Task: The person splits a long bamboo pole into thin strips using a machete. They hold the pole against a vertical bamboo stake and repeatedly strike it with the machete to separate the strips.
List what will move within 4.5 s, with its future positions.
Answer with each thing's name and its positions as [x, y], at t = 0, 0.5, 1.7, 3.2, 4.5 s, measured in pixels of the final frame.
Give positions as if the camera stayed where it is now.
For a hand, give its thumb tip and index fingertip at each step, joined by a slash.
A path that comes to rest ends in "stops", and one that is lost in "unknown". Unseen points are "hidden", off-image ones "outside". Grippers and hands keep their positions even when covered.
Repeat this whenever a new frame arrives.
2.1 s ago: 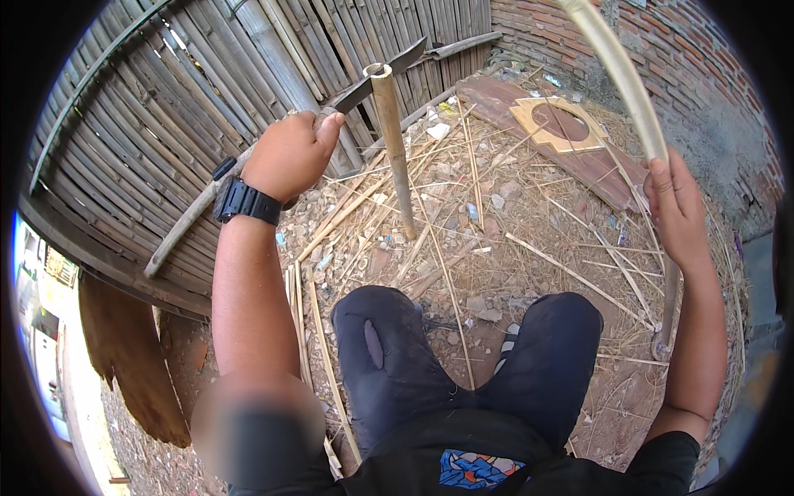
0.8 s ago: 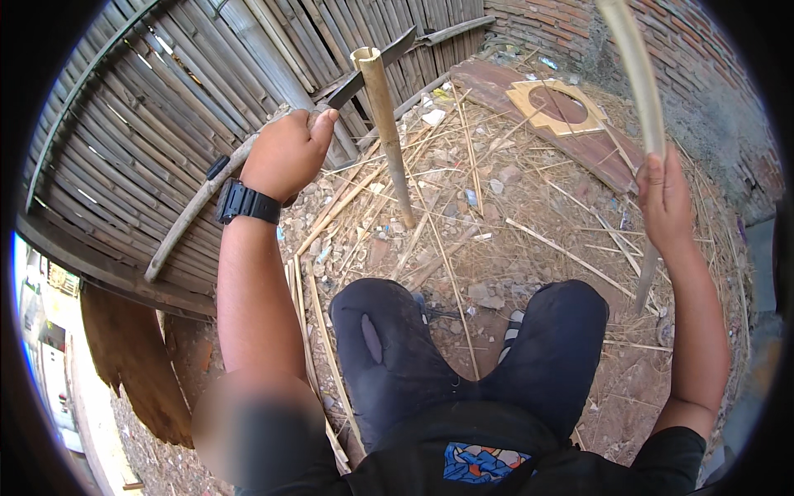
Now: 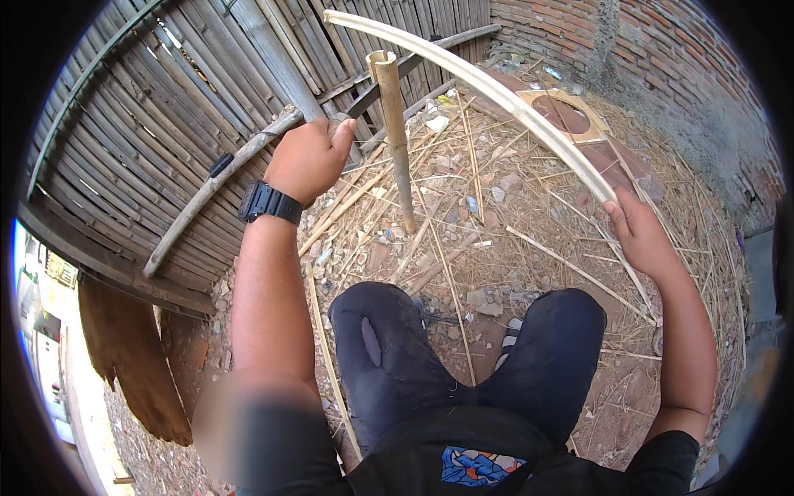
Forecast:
long pale split bamboo strip: [548, 134] [531, 132] [653, 128] [576, 145] [522, 151]
right hand: [608, 203]/[610, 205] [600, 189]/[606, 191] [637, 151]/[628, 152] [595, 187]/[598, 190] [570, 212]/[577, 212]

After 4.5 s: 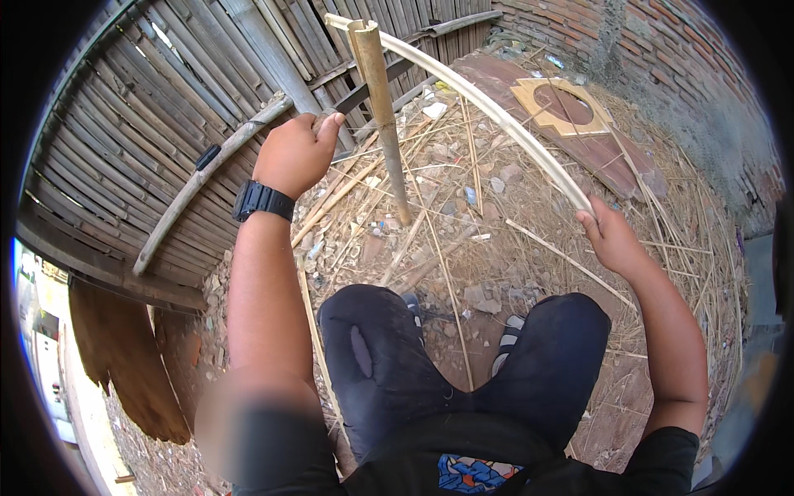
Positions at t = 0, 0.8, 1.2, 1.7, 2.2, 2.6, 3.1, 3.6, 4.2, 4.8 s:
long pale split bamboo strip: [527, 143] [538, 128] [622, 132] [681, 101] [655, 122] [540, 139] [643, 136] [684, 115] [658, 131] [702, 127]
right hand: [578, 212]/[585, 211] [605, 200]/[608, 203] [619, 170]/[619, 173] [670, 125]/[651, 119] [658, 152]/[645, 157] [593, 213]/[596, 210] [627, 167]/[623, 166] [670, 142]/[651, 136] [657, 163]/[648, 149] [689, 151]/[673, 142]

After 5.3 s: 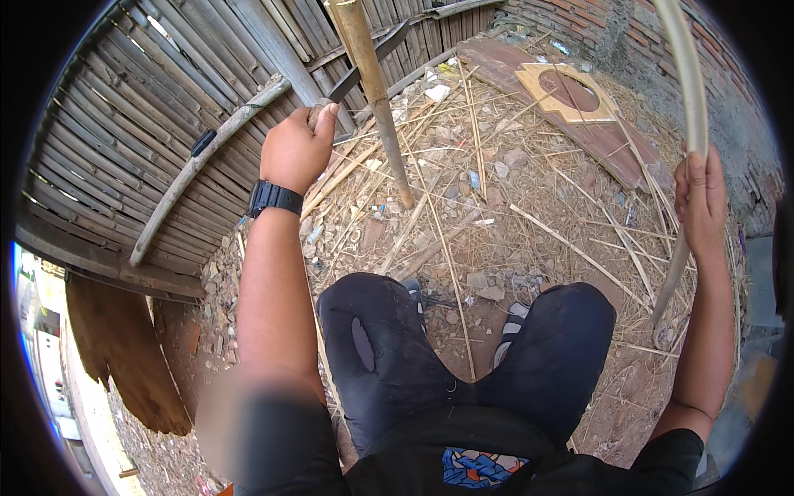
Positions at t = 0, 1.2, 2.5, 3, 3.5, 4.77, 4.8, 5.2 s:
machete with dark blade: [349, 81] [365, 78] [359, 80] [351, 83] [358, 78] [366, 79] stops
long pale split bamboo strip: [696, 124] [704, 113] [706, 117] [625, 127] [592, 132] [593, 134] [616, 141] [547, 136]
left hand: [335, 107]/[311, 127] [350, 102]/[324, 120] [345, 101]/[318, 123] [338, 104]/[312, 125] [343, 101]/[317, 122] stops
right hand: [692, 155]/[678, 146] [698, 141]/[684, 135] [694, 140]/[676, 133] [641, 169]/[631, 173] [630, 198]/[630, 205] [627, 195]/[624, 203] [633, 185]/[629, 196] [600, 208]/[605, 206]

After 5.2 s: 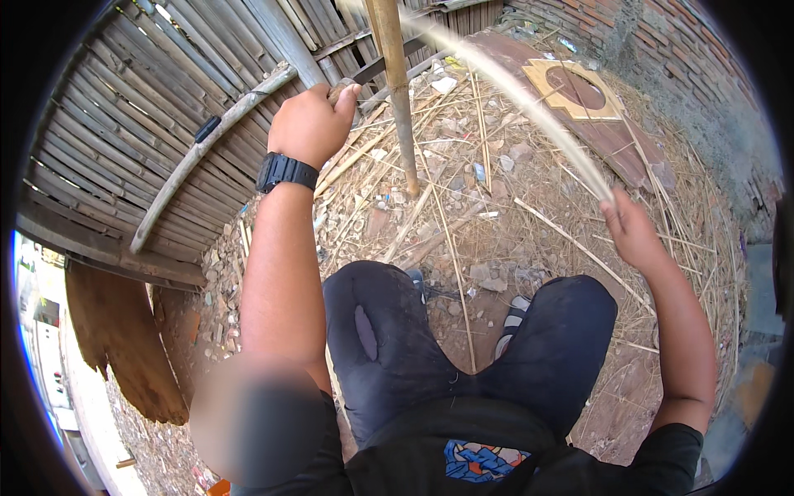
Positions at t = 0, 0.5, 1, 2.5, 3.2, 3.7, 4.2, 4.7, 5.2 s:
machete with dark blade: [372, 69] [368, 71] [371, 70] [377, 61] [371, 55] [402, 39] [402, 33] [386, 52] [387, 57]
long pale split bamboo strip: [552, 130] [689, 127] [652, 145] [598, 121] [520, 84] [633, 63] [645, 83] [609, 92] [543, 81]
round hollow bamboo pole: [399, 91] [396, 93] [399, 92] [403, 86] [400, 77] [422, 72] [421, 63] [413, 74] [414, 80]
left hand: [357, 89]/[327, 107] [354, 90]/[323, 111] [355, 89]/[324, 107] [361, 76]/[331, 93] [357, 69]/[326, 93] [390, 46]/[351, 64] [388, 37]/[355, 56] [370, 64]/[336, 83] [369, 71]/[336, 88]
right hand: [603, 203]/[607, 202] [670, 156]/[658, 150] [663, 189]/[652, 181] [606, 155]/[607, 158] [544, 125]/[550, 131] [625, 76]/[612, 77] [646, 105]/[635, 115] [620, 136]/[619, 143] [587, 154]/[589, 163]

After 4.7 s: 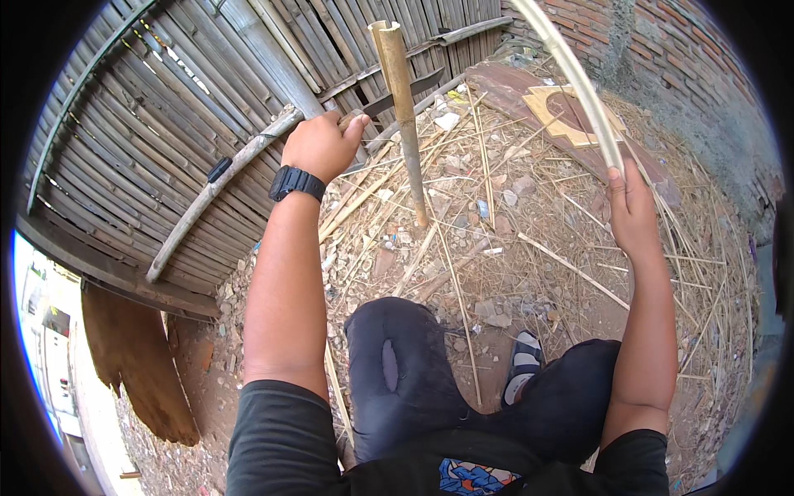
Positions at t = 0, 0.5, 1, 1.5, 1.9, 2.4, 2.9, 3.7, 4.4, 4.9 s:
machete with dark blade: [380, 104] [382, 109] [384, 105] [365, 97] [340, 98] [343, 99] [355, 95] [366, 86] [360, 89] [363, 93]
long pale split bamboo strip: [599, 124] [535, 119] [511, 133] [567, 138] [625, 135] [616, 132] [598, 138] [550, 141] [628, 156] [687, 132]
round hollow bamboo pole: [407, 124] [408, 130] [411, 128] [396, 121] [376, 125] [376, 124] [385, 122] stops
left hand: [365, 118]/[336, 136] [364, 125]/[335, 141] [369, 117]/[338, 133] [350, 107]/[322, 124] [326, 109]/[302, 127] [328, 109]/[304, 127] [343, 103]/[316, 124] [351, 92]/[326, 112] [346, 96]/[322, 115] [351, 99]/[323, 117]
right hand: [612, 170]/[613, 176] [582, 190]/[585, 198] [561, 197]/[569, 201] [590, 189]/[593, 194] [620, 163]/[610, 169] [616, 160]/[608, 169] [607, 171]/[604, 176] [580, 196]/[580, 201] [635, 210]/[632, 208] [679, 173]/[672, 169]

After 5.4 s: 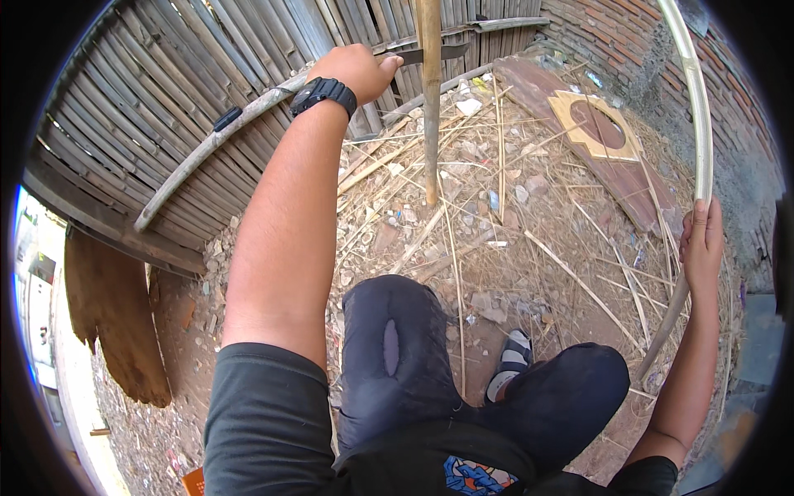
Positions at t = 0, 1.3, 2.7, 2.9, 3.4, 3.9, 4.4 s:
long pale split bamboo strip: [705, 167] [689, 169] [611, 152] [694, 142] [643, 156] [615, 153] [583, 147]
left hand: [399, 61]/[362, 74] [387, 57]/[371, 75] [380, 58]/[360, 76] [379, 58]/[361, 74] [391, 54]/[362, 73] [401, 64]/[372, 82] [400, 71]/[375, 89]
right hand: [696, 202]/[687, 204] [678, 203]/[672, 210] [640, 215]/[639, 215] [686, 171]/[676, 172] [661, 203]/[653, 214] [640, 212]/[638, 209] [628, 223]/[631, 226]

